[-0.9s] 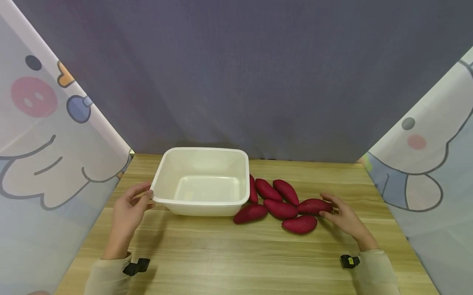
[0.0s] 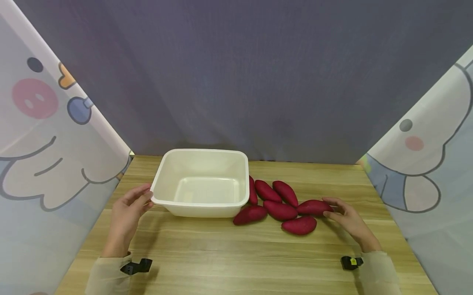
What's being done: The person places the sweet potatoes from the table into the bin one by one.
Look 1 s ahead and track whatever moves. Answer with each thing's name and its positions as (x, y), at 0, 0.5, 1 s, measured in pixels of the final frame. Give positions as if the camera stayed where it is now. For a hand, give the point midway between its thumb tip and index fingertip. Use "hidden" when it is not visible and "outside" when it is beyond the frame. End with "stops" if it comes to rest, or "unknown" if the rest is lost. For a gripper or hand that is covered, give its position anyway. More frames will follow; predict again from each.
purple-red sweet potato: (314, 207) (313, 200) (293, 175)
right hand: (328, 209) (326, 201) (307, 176)

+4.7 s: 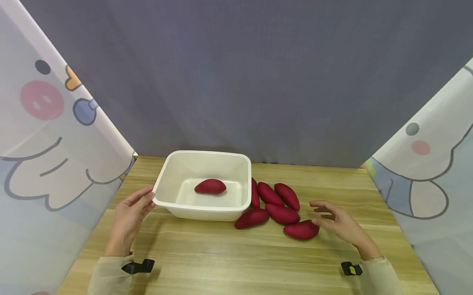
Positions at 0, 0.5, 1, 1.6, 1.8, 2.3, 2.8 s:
purple-red sweet potato: (302, 230) (302, 230) (302, 230) (302, 228) (301, 220) (286, 189) (259, 170)
right hand: (314, 215) (313, 227) (314, 230) (315, 228) (313, 221) (299, 190) (270, 170)

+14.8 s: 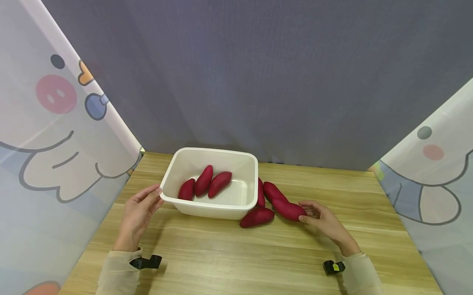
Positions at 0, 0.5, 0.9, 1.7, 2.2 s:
purple-red sweet potato: (289, 210) (290, 203) (287, 192) (243, 156) (205, 151)
right hand: (301, 215) (302, 208) (300, 195) (254, 157) (212, 148)

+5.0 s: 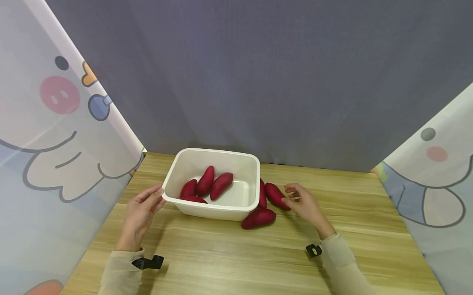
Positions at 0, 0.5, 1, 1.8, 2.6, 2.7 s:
purple-red sweet potato: (278, 196) (277, 196) (277, 196) (279, 182) (236, 150) (228, 147)
right hand: (285, 196) (284, 200) (285, 201) (289, 187) (245, 152) (236, 149)

